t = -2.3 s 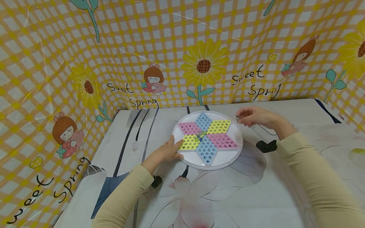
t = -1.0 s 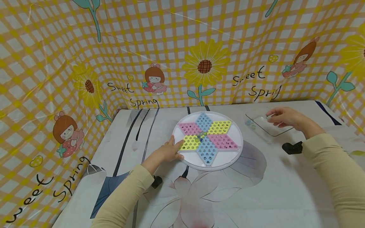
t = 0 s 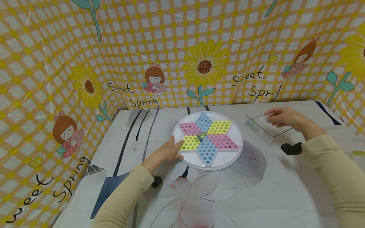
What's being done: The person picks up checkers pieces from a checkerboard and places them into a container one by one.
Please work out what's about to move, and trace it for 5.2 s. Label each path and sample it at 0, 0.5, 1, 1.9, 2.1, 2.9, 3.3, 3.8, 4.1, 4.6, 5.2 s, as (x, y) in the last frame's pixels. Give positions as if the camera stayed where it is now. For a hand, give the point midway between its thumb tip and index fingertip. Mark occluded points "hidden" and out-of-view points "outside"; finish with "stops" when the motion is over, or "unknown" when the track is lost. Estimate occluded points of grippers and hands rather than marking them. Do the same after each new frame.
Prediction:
yellow glass marble: (205, 134) (205, 134) (205, 134) (205, 134) (205, 134) (205, 134) (205, 134) (205, 134) (205, 133) (206, 132) (210, 127)
right hand: (272, 117) (254, 117) (239, 118) (221, 125) (219, 127) (215, 133) (215, 134) (215, 135) (215, 135) (215, 133) (219, 128)

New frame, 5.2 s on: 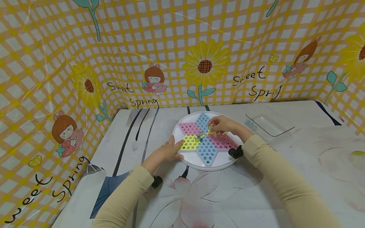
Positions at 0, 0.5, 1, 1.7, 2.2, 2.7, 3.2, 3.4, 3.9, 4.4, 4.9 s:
yellow glass marble: (210, 127) (217, 123) (231, 117) (247, 116) (255, 115) (264, 117) (269, 120) (269, 120) (268, 121) (258, 130) (258, 130)
right hand: (219, 128) (225, 125) (238, 119) (253, 116) (261, 116) (269, 118) (273, 121) (275, 121) (274, 122) (273, 120) (265, 117)

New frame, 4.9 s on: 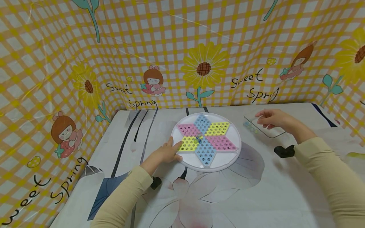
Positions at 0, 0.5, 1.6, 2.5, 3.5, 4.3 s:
right hand: (263, 119) (248, 119) (220, 127) (211, 136) (209, 143) (211, 143)

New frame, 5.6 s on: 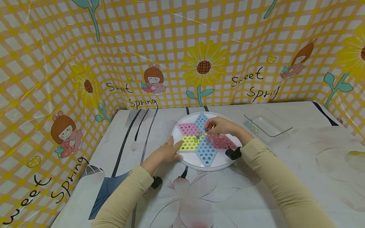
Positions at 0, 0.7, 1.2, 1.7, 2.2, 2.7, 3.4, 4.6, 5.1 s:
blue glass marble: (206, 130) (213, 126) (223, 123) (236, 119) (250, 115) (260, 112) (266, 110) (267, 114) (253, 124)
right hand: (216, 132) (222, 127) (232, 125) (244, 121) (257, 116) (266, 113) (272, 112) (274, 115) (270, 113)

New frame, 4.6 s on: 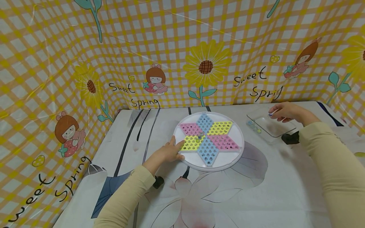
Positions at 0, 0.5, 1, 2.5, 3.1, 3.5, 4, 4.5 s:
blue glass marble: (270, 115) (255, 124) stops
right hand: (277, 116) (273, 113) (259, 115) (215, 129) (213, 134) stops

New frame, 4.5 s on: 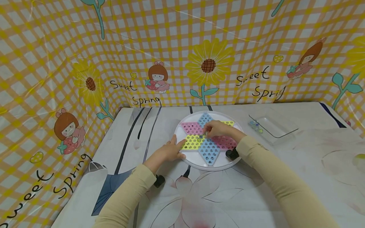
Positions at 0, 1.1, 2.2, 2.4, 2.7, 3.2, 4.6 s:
dark green glass marble: (205, 132) (211, 126) (234, 119) (241, 116) (249, 111) (260, 104) (274, 106)
right hand: (215, 135) (219, 128) (242, 122) (248, 119) (256, 114) (265, 106) (278, 108)

